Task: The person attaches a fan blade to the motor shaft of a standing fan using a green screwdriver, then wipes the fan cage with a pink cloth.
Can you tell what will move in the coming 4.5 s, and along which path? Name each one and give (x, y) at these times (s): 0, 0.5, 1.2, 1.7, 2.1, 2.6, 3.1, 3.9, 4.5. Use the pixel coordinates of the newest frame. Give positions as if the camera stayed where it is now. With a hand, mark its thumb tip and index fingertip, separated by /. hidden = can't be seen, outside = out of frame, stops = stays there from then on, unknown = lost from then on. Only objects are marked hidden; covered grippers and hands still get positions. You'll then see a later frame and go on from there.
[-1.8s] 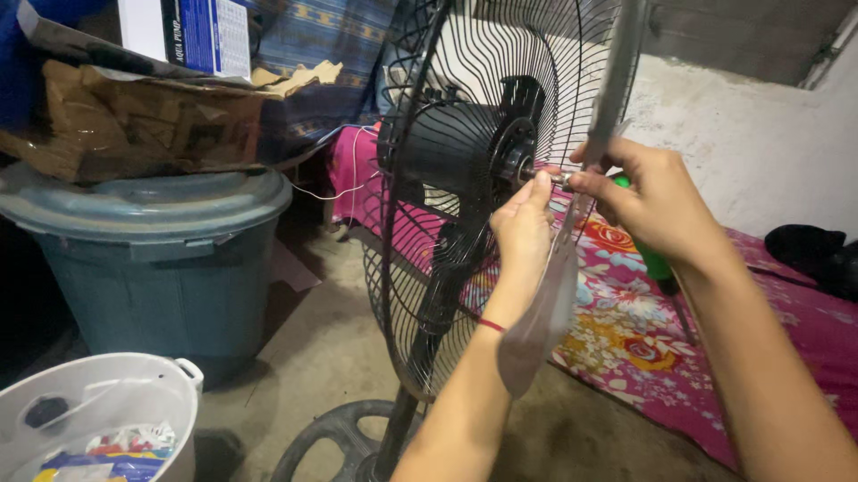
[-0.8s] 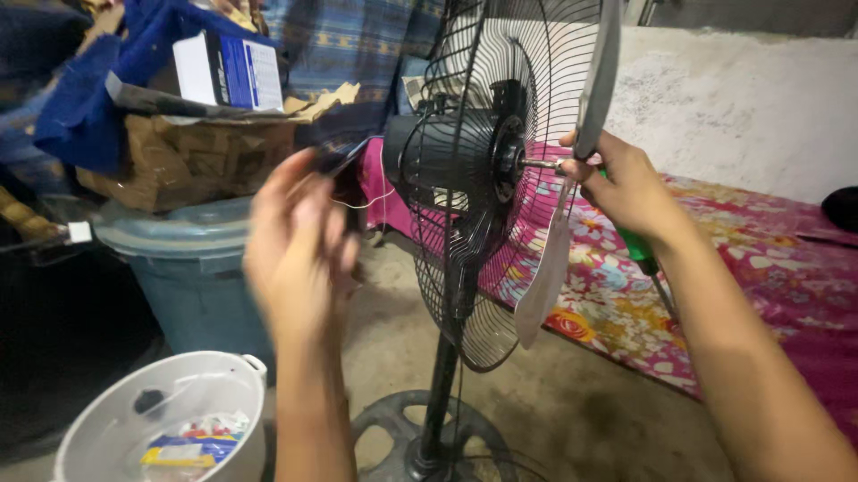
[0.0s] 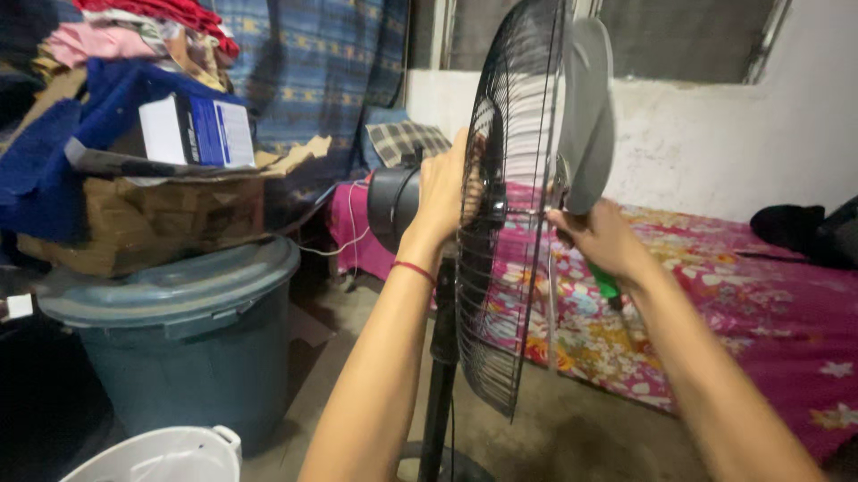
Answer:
gray metal fan blade: (556, 214) (529, 217) (531, 213) (541, 215) (546, 216) (549, 215) (553, 226) (543, 213) (565, 230)
green-handled screwdriver: (606, 284) (589, 277) (614, 240) (612, 244) (607, 251) (605, 261) (619, 248) (594, 270) (616, 266)
left hand: (475, 169)/(475, 139) (468, 165)/(474, 168) (461, 175)/(470, 161) (468, 160)/(476, 150) (465, 162)/(474, 161) (471, 176)/(474, 175) (463, 173)/(478, 185) (405, 180)/(418, 152) (615, 157)/(606, 147)
right hand: (551, 220)/(566, 229) (528, 213)/(522, 200) (552, 221)/(524, 196) (553, 214)/(532, 198) (556, 217)/(543, 202) (555, 219)/(544, 204) (561, 224)/(548, 213) (545, 218)/(531, 206) (553, 224)/(544, 219)

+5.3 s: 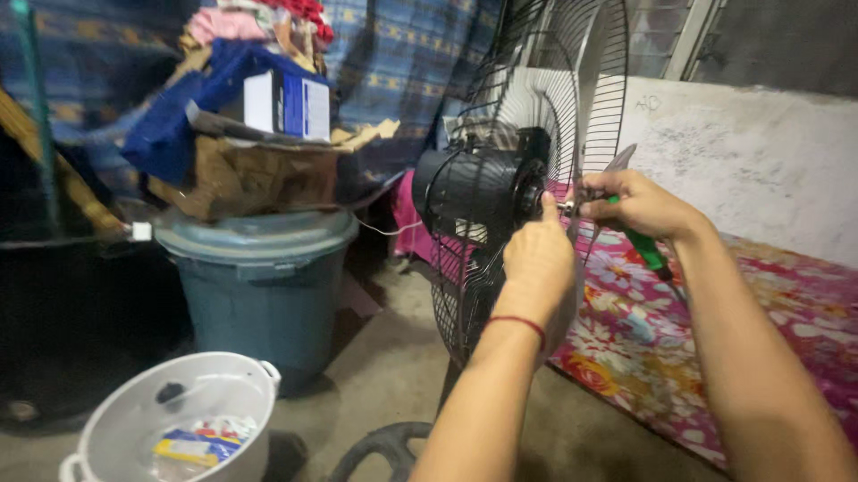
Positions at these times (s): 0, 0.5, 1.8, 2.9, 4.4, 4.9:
green-handled screwdriver: (650, 254) (646, 259) hidden (633, 292) (635, 293) (638, 340)
left hand: (555, 230)/(541, 189) (549, 218)/(558, 233) (562, 208)/(567, 224) (542, 204)/(542, 217) (543, 213)/(526, 198) (542, 265)/(560, 265)
right hand: (581, 213)/(568, 201) (586, 224)/(573, 211) (581, 213)/(588, 209) (581, 219)/(572, 195) (582, 222)/(577, 178) (592, 327)/(573, 292)

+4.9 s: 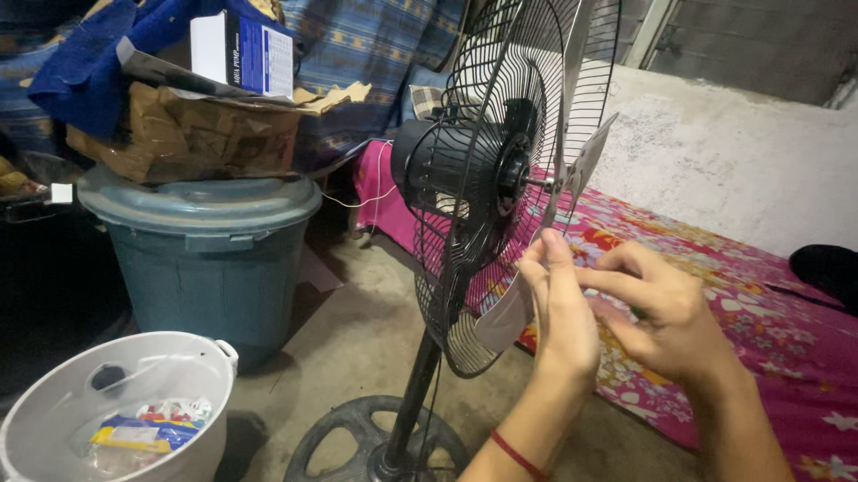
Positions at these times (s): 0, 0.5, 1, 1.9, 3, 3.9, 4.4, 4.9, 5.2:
gray metal fan blade: (559, 183) (559, 183) (559, 183) (559, 183) (559, 183) (555, 184) (590, 176) (622, 173) (625, 174)
green-handled screwdriver: (639, 315) (652, 270) (647, 276) (640, 286) (628, 373) (551, 213) (550, 199) stops
black standing fan with wire cage: (491, 171) (491, 171) (491, 171) (491, 171) (491, 171) (491, 171) (507, 159) (532, 155) (538, 155)
small metal screw: hidden (589, 224) (565, 207) (546, 188) (550, 180) hidden hidden hidden hidden
left hand: (547, 239)/(553, 238) (561, 227)/(586, 225) (561, 221)/(556, 204) (538, 182)/(540, 181) (545, 179)/(537, 178) (529, 196)/(541, 184) (535, 181)/(511, 189) (525, 183)/(512, 188) (516, 186)/(501, 179)
right hand: (591, 302)/(577, 267) (597, 231)/(597, 212) (578, 222)/(580, 203) (654, 253)/(665, 219) (679, 352)/(666, 336) (509, 284)/(490, 252) (498, 268)/(478, 225) (494, 270)/(477, 217) (484, 250)/(473, 213)

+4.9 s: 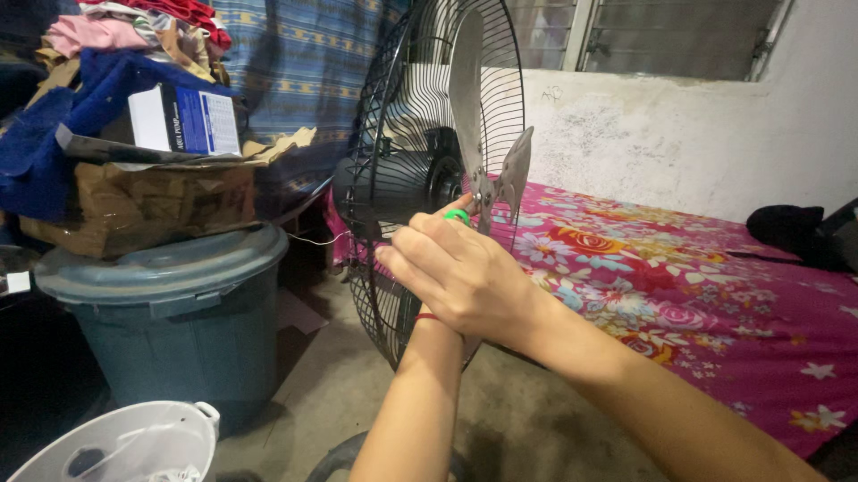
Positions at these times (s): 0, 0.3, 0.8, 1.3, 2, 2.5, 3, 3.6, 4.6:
green-handled screwdriver: (456, 218) (457, 214) (446, 216) (427, 230) (444, 214) (432, 223) (419, 237) (414, 230) (454, 150)
left hand: (423, 210)/(415, 217) (422, 213)/(407, 209) (476, 219)/(468, 199) (450, 226)/(444, 223) (448, 253)/(452, 237) (460, 235)/(454, 227) (456, 235)/(446, 232) (452, 231)/(464, 210) (479, 204)/(467, 199)
right hand: (416, 295)/(386, 248) (404, 277)/(385, 245) (388, 272)/(370, 247) (406, 259)/(392, 236) (406, 258)/(388, 228) (424, 256)/(391, 220) (421, 245)/(412, 235) (430, 249)/(421, 222) (446, 126)/(410, 98)

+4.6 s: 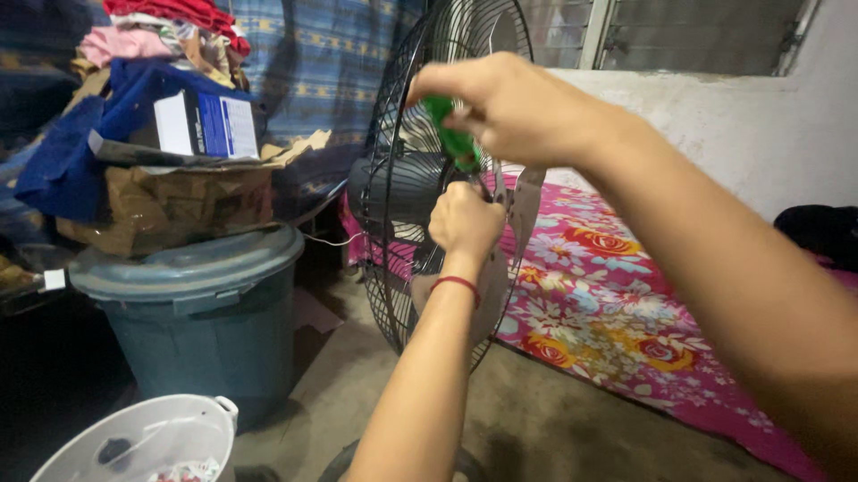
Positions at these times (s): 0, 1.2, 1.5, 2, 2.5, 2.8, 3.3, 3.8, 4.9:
green-handled screwdriver: (460, 147) (452, 130) (444, 135) (464, 132) (458, 116) (468, 117) (466, 119) (475, 112) (477, 120)
black standing fan with wire cage: (436, 191) (438, 179) (438, 179) (440, 183) (445, 182) (449, 176) (454, 180) (447, 181) (447, 181)
left hand: (489, 200)/(478, 195) (505, 196)/(484, 200) (492, 202)/(487, 198) (487, 201)/(483, 196) (485, 202)/(473, 187) (484, 211)/(478, 198) (489, 218)/(479, 208) stops
right hand: (452, 125)/(417, 99) (423, 120)/(410, 63) (427, 136)/(415, 96) (438, 111)/(405, 62) (423, 85)/(409, 42) (443, 94)/(403, 48) (438, 97)/(437, 39) (437, 78)/(415, 39) (430, 85)/(427, 40)

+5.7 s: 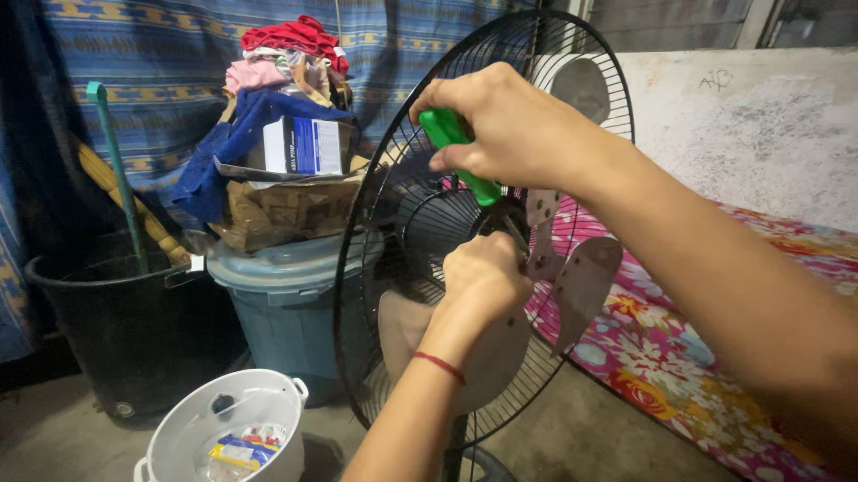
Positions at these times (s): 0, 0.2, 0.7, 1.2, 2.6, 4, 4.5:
green-handled screwdriver: (479, 185) (475, 186) (472, 191) (476, 185) (477, 183) (507, 175) (496, 178)
right hand: (431, 166)/(416, 112) (430, 160)/(411, 112) (436, 170)/(424, 114) (438, 166)/(414, 113) (430, 141)/(427, 101) (478, 125)/(487, 110) (482, 152)/(462, 121)

